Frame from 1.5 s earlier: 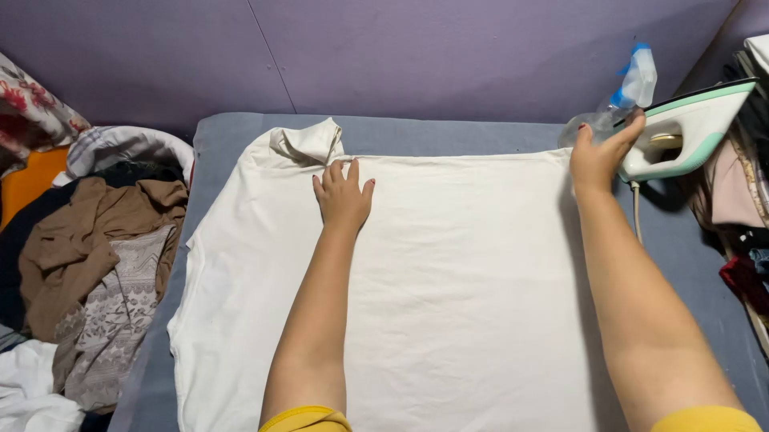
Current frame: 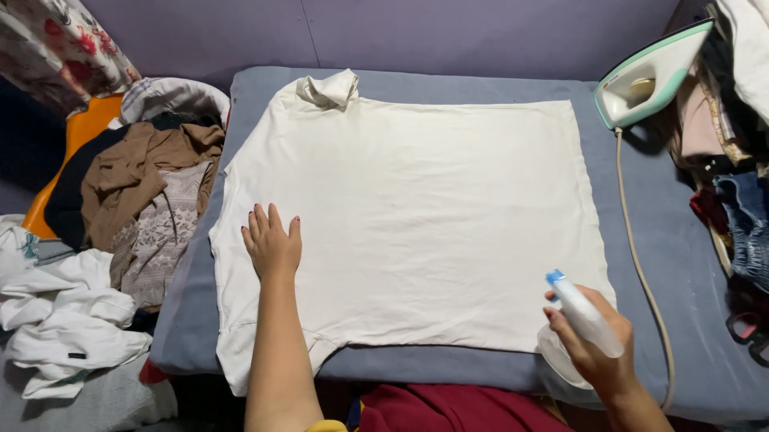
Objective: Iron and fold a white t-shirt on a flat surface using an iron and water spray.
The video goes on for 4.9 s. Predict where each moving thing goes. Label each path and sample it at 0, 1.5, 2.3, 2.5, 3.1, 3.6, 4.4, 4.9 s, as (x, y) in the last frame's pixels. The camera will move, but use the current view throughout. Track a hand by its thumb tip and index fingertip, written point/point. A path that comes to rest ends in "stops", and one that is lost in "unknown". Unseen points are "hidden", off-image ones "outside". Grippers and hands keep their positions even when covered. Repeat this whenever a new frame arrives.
white and mint green iron: (649, 78) (649, 78) (649, 78) (649, 78) (649, 78) (642, 95) (450, 131) (582, 136)
clear spray bottle with blue nozzle: (577, 330) (669, 417) (589, 85) (562, 54) (557, 47) stops
left hand: (297, 220)/(269, 206) (301, 213)/(274, 198) (326, 189)/(297, 174) (330, 189)/(301, 172) (329, 184)/(298, 168) (335, 140)/(319, 121) (343, 120)/(331, 103) (343, 117)/(331, 101)
right hand: (544, 314)/(551, 290) (639, 389)/(650, 369) (594, 64)/(611, 46) (573, 37)/(589, 20) (647, 115)/(666, 111) (673, 89)/(672, 85) (452, 107)/(469, 106) (596, 112)/(620, 114)

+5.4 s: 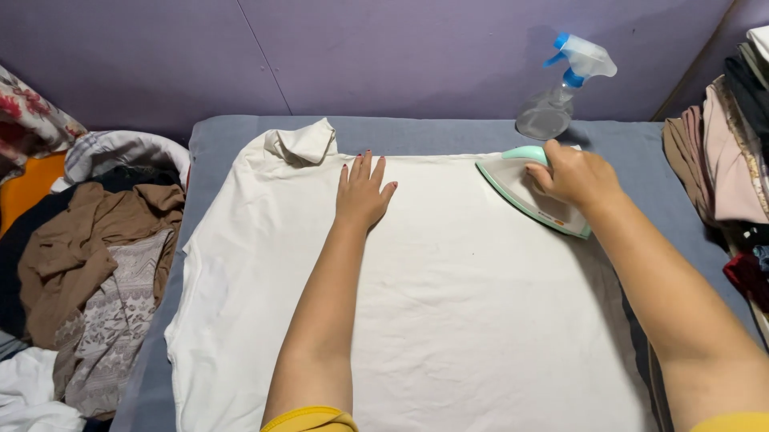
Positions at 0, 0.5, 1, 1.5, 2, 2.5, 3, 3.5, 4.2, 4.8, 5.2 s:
white and mint green iron: (535, 192) (522, 181) (620, 193) (458, 255) (561, 281) (581, 314) (330, 289) (414, 317) (297, 348) (568, 363) (469, 412)
left hand: (394, 185)/(381, 160) (441, 184)/(436, 160) (443, 186)/(437, 162) (327, 236)/(303, 212) (322, 244)/(295, 219) (250, 294)/(217, 274) (237, 305)/(201, 286) (236, 305)/(197, 289) (157, 369)/(145, 384) (165, 392)/(138, 414) (161, 412)/outside
right hand: (526, 169)/(550, 162) (515, 160)/(540, 153) (616, 159)/(648, 160) (453, 221)/(469, 215) (564, 232)/(589, 232) (586, 259)/(616, 256) (338, 246)/(357, 238) (433, 272)/(457, 262) (293, 298)/(309, 292) (573, 298)/(603, 297) (483, 367)/(492, 343)

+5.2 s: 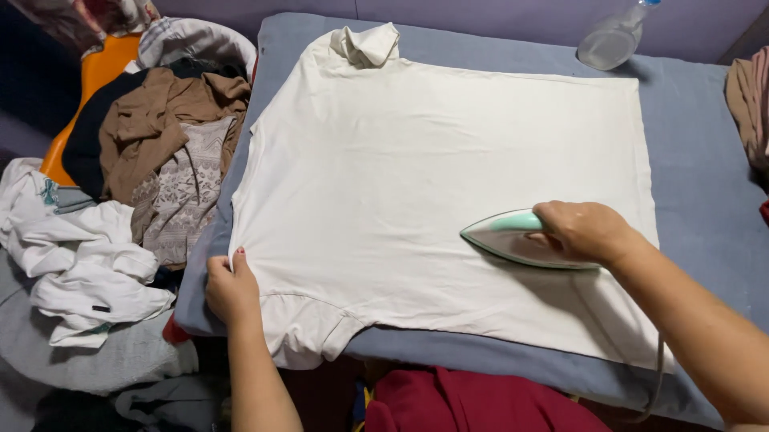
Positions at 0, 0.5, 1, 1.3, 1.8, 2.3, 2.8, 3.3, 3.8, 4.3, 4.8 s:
white and mint green iron: (529, 238) (366, 232) (588, 265) (606, 294) (406, 291) (491, 307) (647, 345) (508, 332) (619, 344) (611, 343) (690, 350)
left hand: (240, 250)/(231, 266) (239, 250)/(227, 263) (240, 249)/(228, 262) (250, 273)/(238, 288) (241, 272)/(235, 283) (239, 270)/(232, 282) (248, 271)/(237, 283) (302, 277)/(276, 274) (409, 326)/(410, 315) (382, 312)/(382, 310) (474, 328)/(488, 317)
right hand: (530, 235)/(541, 218) (355, 212)/(365, 208) (591, 250)/(618, 244) (620, 300)/(634, 277) (394, 297)/(411, 282) (481, 304)/(507, 293) (661, 356)/(676, 334) (504, 338)/(526, 329) (624, 338)/(649, 332) (619, 347)/(637, 336) (703, 340)/(731, 333)

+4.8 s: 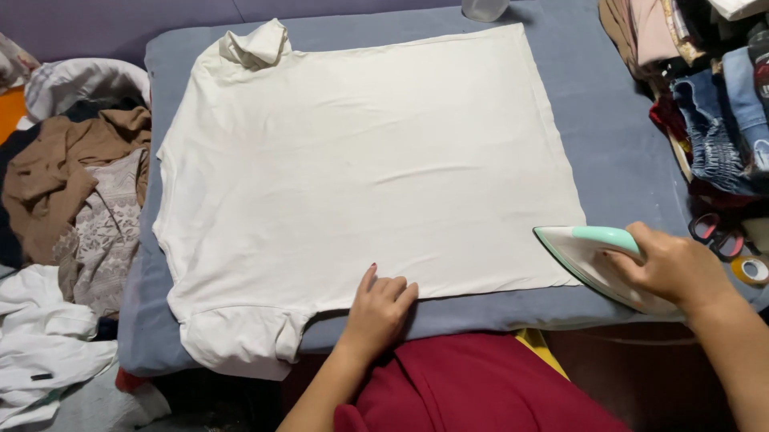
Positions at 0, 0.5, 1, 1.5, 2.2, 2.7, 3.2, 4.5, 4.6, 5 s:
white and mint green iron: (601, 266) (615, 268) (680, 289) (683, 293) (606, 281) (566, 273) (497, 187) outside outside (590, 29)
left hand: (404, 298)/(414, 285) (432, 286)/(433, 286) (575, 285)/(577, 280) (596, 315)/(598, 310) (470, 292)/(471, 290) (479, 310)/(481, 302) (415, 200)/(394, 168) (412, 119)/(377, 91) (402, 115)/(370, 89) (346, 144)/(312, 123)
right hand: (609, 254)/(630, 242) (623, 253)/(650, 249) (687, 270)/(727, 274) (687, 280)/(726, 285) (604, 295)/(619, 280) (564, 275)/(583, 260) (486, 171)/(508, 164) outside (631, 21)/(670, 13) (559, 97)/(591, 81)

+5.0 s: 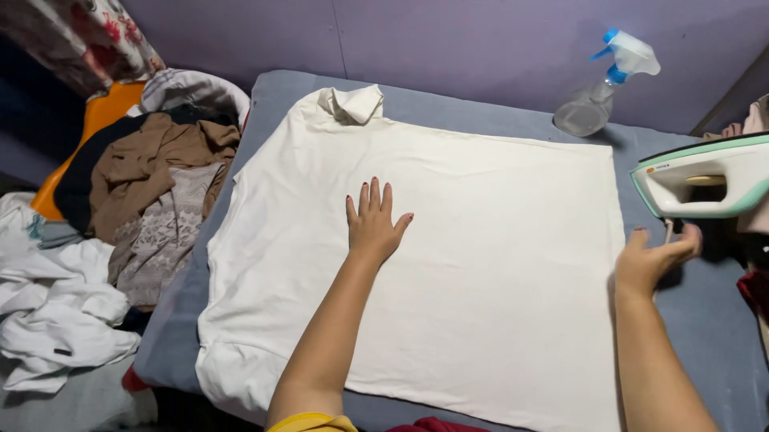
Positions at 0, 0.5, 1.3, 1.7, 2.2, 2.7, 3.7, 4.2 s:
white t-shirt: (421, 258) (421, 258) (423, 261) (418, 256) (431, 213) (427, 210) (416, 206) (411, 207)
left hand: (407, 212)/(382, 182) (255, 257)/(215, 239) (237, 375)/(232, 371) (181, 381)/(194, 362) (248, 165)/(257, 165) (248, 249)/(229, 257) (242, 232)/(228, 230) (263, 216)/(242, 212)
right hand: (638, 229)/(679, 225) (582, 327)/(606, 304) outside/(616, 418) (658, 398)/(654, 386) (626, 251)/(629, 250) (608, 281)/(644, 277) (569, 264)/(573, 262) (316, 202)/(314, 193)

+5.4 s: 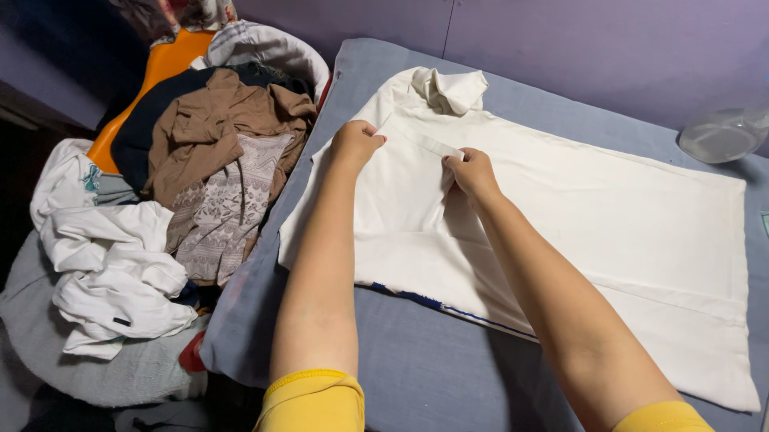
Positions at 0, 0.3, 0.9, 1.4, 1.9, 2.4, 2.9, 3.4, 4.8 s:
left hand: (385, 140)/(373, 140) (373, 139)/(372, 115) (316, 224)/(324, 224) (355, 207)/(338, 208) (353, 183)/(337, 185) (325, 194)/(314, 206) (298, 245)/(287, 243) (258, 294)/(237, 294) (351, 206)/(361, 188)
right hand: (445, 156)/(444, 159) (442, 162)/(447, 147) (423, 273)/(416, 264) (412, 264)/(412, 260) (437, 224)/(428, 210) (464, 227)/(462, 216) (621, 305)/(621, 289) (682, 324)/(687, 314) (713, 328)/(707, 307)

